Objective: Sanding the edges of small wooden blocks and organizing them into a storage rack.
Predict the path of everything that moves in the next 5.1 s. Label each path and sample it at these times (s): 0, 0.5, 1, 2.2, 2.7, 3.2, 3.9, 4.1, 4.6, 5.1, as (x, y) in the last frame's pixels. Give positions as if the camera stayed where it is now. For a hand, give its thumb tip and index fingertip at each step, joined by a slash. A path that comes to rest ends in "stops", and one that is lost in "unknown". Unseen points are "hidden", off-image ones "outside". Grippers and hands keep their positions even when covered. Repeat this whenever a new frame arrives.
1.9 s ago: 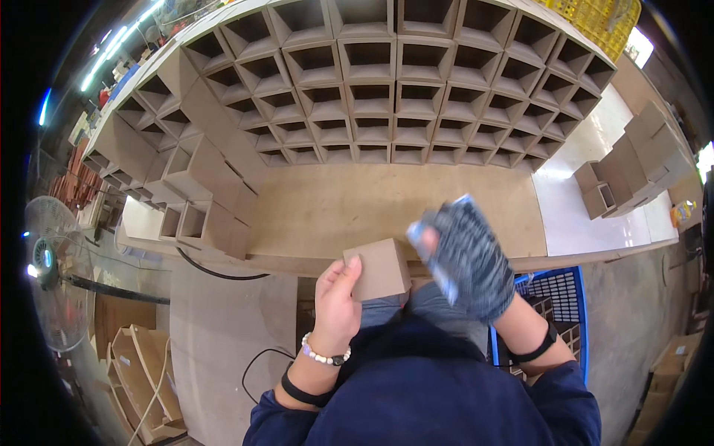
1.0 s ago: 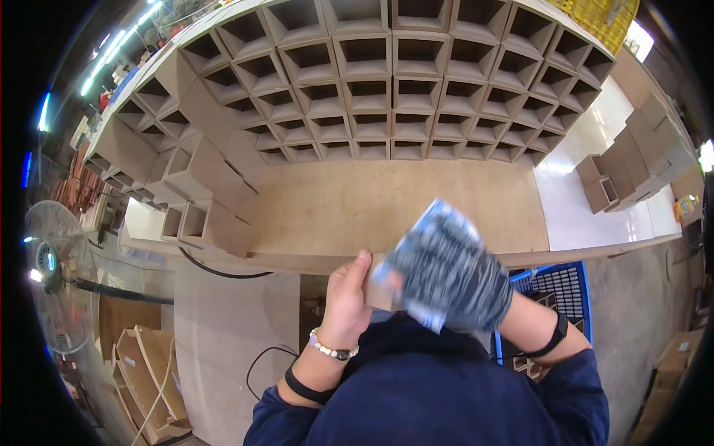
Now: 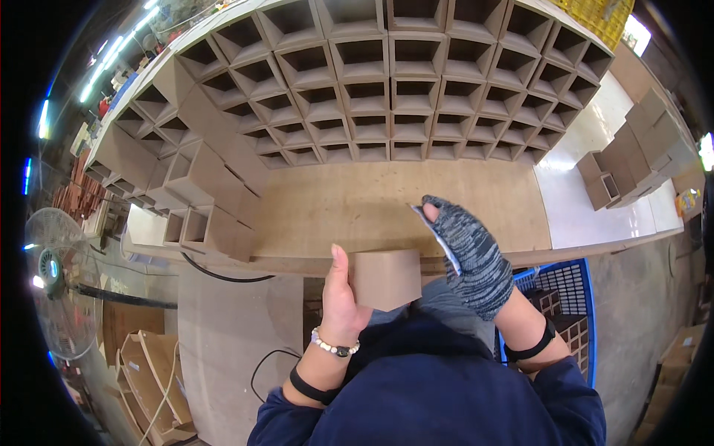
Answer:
small hollow wooden block: (386, 279) (386, 268) (378, 283) (388, 264) (380, 246) (390, 272) (374, 273) (387, 273) (393, 264) (388, 266)
sandpaper sheet with blue-and-white backing: (440, 239) (446, 241) (422, 267) (450, 226) (411, 275) (426, 242) (421, 256) (431, 243) (457, 219) (432, 253)
left hand: (341, 246)/(374, 238) (354, 258)/(374, 249) (366, 263)/(380, 253) (367, 283)/(377, 251) (356, 260)/(375, 248) (359, 261)/(382, 252) (357, 270)/(377, 246) (361, 273)/(376, 246) (377, 287)/(379, 251) (382, 294)/(382, 264)
right hand: (437, 251)/(421, 209) (445, 251)/(427, 216) (414, 287)/(391, 263) (452, 225)/(439, 196) (405, 293)/(379, 270) (420, 257)/(405, 232) (409, 274)/(390, 247) (421, 264)/(405, 235) (454, 234)/(449, 194) (427, 268)/(406, 234)

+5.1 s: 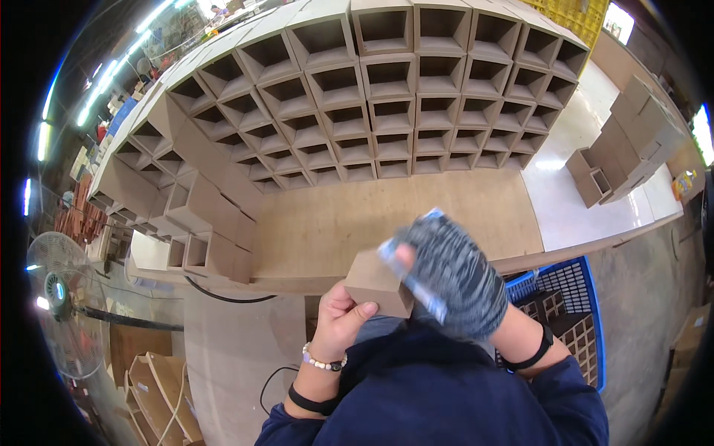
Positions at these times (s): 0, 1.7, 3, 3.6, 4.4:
small hollow wooden block: (377, 282) (369, 276) (385, 250) (401, 234) (576, 164)
sandpaper sheet with blue-and-white backing: (417, 268) (412, 262) (474, 244) (383, 275) (550, 178)
left hand: (373, 309)/(372, 281) (391, 298)/(386, 293) (386, 283)/(395, 263) (319, 254)/(316, 236) (292, 273)/(288, 256)
right hand: (414, 282)/(390, 251) (414, 270)/(397, 235) (478, 255)/(455, 229) (397, 275)/(386, 257) (561, 181)/(558, 162)

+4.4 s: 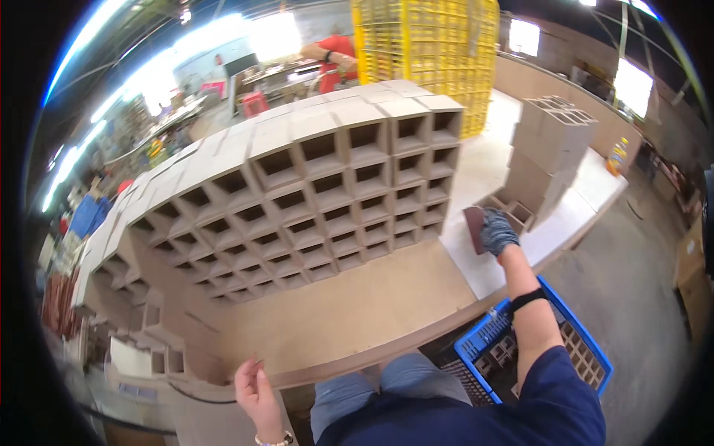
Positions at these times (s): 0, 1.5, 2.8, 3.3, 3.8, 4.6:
small hollow wooden block: (492, 210) (473, 223) stops
small hollow wooden block: (182, 362) (308, 348) (324, 345) (336, 345) (336, 348) (315, 345)
sandpaper sheet with blue-and-white backing: (475, 230) (411, 295) (357, 339) (359, 330) (368, 313) (343, 357)
left hand: (260, 372)/(253, 359) (308, 362)/(303, 353) (350, 368)/(340, 359) (356, 369)/(350, 368) (353, 370)/(347, 370) (342, 368)/(335, 366)
right hand: (485, 228)/(479, 211) (409, 314)/(409, 272) (346, 343)/(331, 320) (354, 339)/(337, 315) (361, 322)/(348, 300) (342, 360)/(318, 336)

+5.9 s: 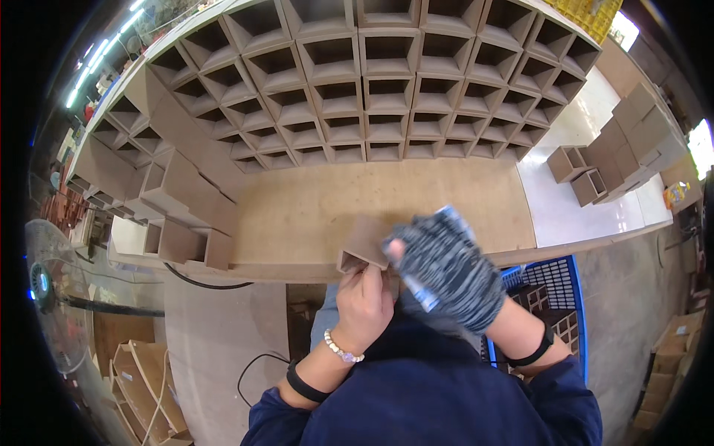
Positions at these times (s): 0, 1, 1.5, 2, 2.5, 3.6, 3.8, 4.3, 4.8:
small hollow wooden block: (366, 245) (366, 243) (369, 256) (383, 261) (354, 241) (362, 244) (365, 248) (372, 251) (372, 255)
sandpaper sheet with blue-and-white backing: (424, 259) (418, 232) (421, 247) (437, 225) (410, 265) (411, 272) (438, 249) (430, 237) (428, 235)
left hand: (382, 274)/(382, 253) (385, 276)/(381, 262) (393, 279)/(388, 250) (391, 285)/(387, 260) (377, 277)/(379, 259) (376, 273)/(380, 252) (374, 273)/(380, 252) (382, 279)/(385, 262) (383, 283)/(387, 266)
right hand: (413, 273)/(398, 243) (402, 246)/(392, 220) (410, 256)/(393, 229) (420, 239)/(406, 209) (401, 278)/(381, 243) (407, 285)/(389, 260) (422, 259)/(410, 234) (426, 257)/(417, 211) (413, 262)/(417, 218)

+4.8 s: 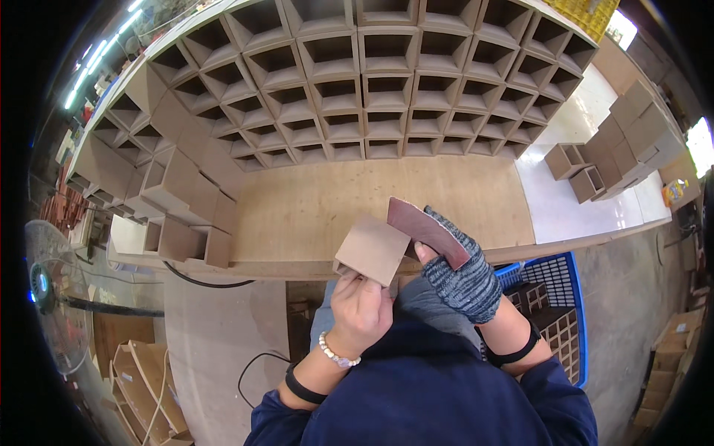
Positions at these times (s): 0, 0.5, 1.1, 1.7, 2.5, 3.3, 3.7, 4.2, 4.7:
sandpaper sheet with blue-and-white backing: (427, 231) (425, 232) (425, 235) (425, 227) (418, 233) (428, 216) (445, 210) (401, 242) (424, 215)
left hand: (383, 279)/(387, 261) (383, 281)/(387, 264) (382, 282)/(388, 264) (389, 288)/(384, 274) (381, 288)/(378, 269) (386, 277)/(382, 270) (381, 271)/(375, 249) (388, 277)/(384, 268) (390, 277)/(387, 269)
right hand: (412, 257)/(416, 214) (405, 270)/(412, 212) (405, 272)/(410, 217) (412, 256)/(418, 211) (395, 255)/(391, 217) (421, 224)/(411, 197) (444, 211)/(436, 182) (396, 246)/(384, 220) (408, 225)/(403, 200)

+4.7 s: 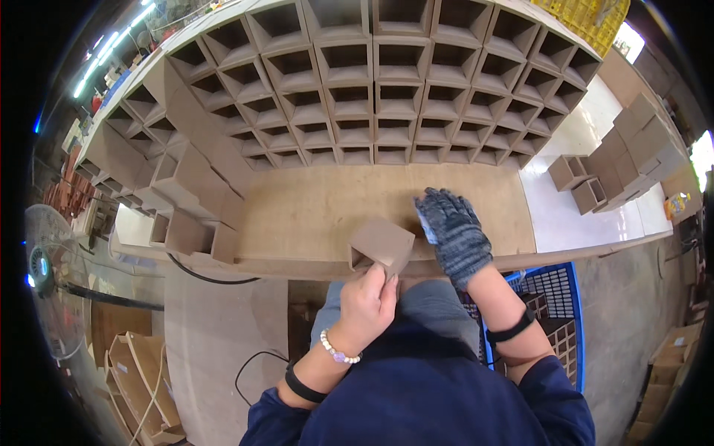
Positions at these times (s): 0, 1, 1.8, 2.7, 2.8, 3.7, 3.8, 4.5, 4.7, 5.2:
small hollow wooden block: (382, 246) (378, 246) (363, 253) (361, 251) (369, 251) (368, 283) (368, 281) (372, 246) stops
sandpaper sheet with blue-and-white backing: (428, 221) (432, 231) (402, 271) (395, 270) (398, 242) (421, 235) (414, 247) (430, 230) (400, 248) (407, 250)
left hand: (393, 279)/(391, 271) (390, 278)/(390, 260) (400, 288)/(396, 267) (393, 280)/(393, 268) (390, 282)/(390, 272) (342, 267)/(362, 264) (341, 265)/(360, 263) (382, 274)/(376, 253) (386, 276)/(384, 262) (396, 275)/(388, 273)
right hand: (412, 230)/(409, 205) (414, 242)/(408, 212) (386, 273)/(380, 240) (386, 274)/(370, 252) (393, 246)/(387, 227) (405, 252)/(391, 228) (403, 262)/(386, 237) (429, 232)/(421, 197) (392, 256)/(385, 229) (393, 253)/(388, 223)

